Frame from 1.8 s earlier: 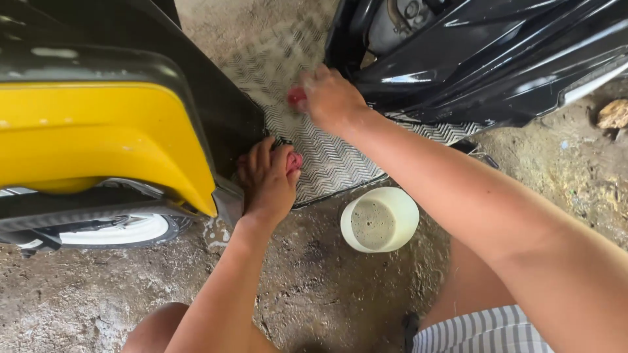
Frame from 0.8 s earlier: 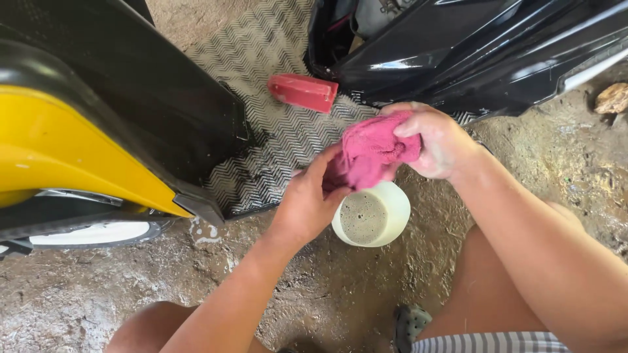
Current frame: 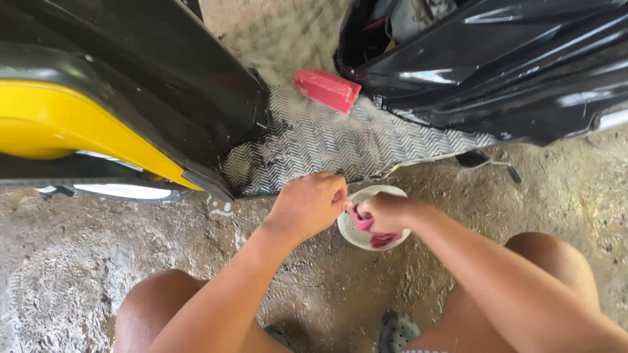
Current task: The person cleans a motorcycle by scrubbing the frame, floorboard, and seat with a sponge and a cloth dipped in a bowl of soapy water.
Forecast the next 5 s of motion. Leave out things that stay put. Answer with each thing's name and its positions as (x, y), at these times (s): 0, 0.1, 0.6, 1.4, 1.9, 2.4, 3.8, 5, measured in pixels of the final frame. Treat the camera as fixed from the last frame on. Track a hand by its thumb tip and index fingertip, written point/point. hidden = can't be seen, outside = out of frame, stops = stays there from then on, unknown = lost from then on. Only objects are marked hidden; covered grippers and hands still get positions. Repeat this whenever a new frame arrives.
pink cloth: (371, 226) (367, 229) (380, 227) (432, 179) (462, 149) (458, 154) (367, 190) (393, 186)
left hand: (349, 202)/(342, 196) (347, 208)/(339, 203) (364, 250)/(354, 205) (418, 209)/(421, 181) (416, 164)/(422, 155) (399, 168)/(416, 157) (338, 203)/(339, 199) (351, 188)/(353, 179)
right hand: (372, 228)/(367, 224) (364, 231)/(363, 226) (383, 222)/(375, 221) (449, 167)/(431, 171) (504, 138)/(512, 135) (516, 141)/(524, 135) (397, 173)/(389, 168) (415, 174)/(404, 170)

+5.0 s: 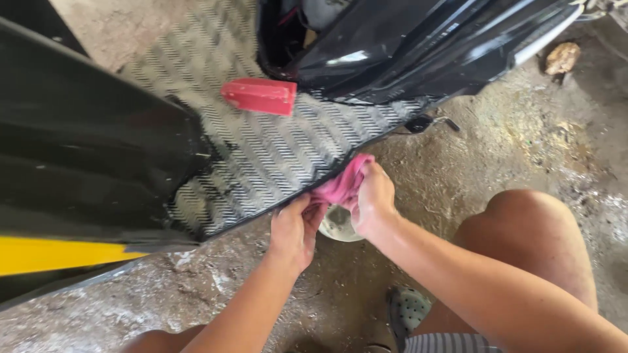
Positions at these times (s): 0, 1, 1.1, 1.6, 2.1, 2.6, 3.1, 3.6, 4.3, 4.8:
pink cloth: (342, 184) (374, 171) (372, 173) (369, 172) (370, 167) (339, 202) (345, 179) (307, 153) (314, 143) (297, 144)
left hand: (303, 198)/(303, 189) (364, 187)/(362, 184) (364, 187)/(364, 185) (353, 189)/(353, 187) (354, 187)/(355, 183) (330, 215)/(328, 200) (317, 191)/(312, 189) (285, 149)/(278, 142) (299, 165)/(287, 147) (262, 155)/(258, 150)
right hand: (358, 166)/(347, 166) (398, 143)/(391, 131) (395, 151)/(389, 137) (391, 150)/(388, 149) (388, 158)/(386, 157) (348, 205)/(347, 195) (345, 161)/(346, 159) (325, 152)/(315, 124) (343, 139)/(329, 120) (334, 147)/(338, 135)

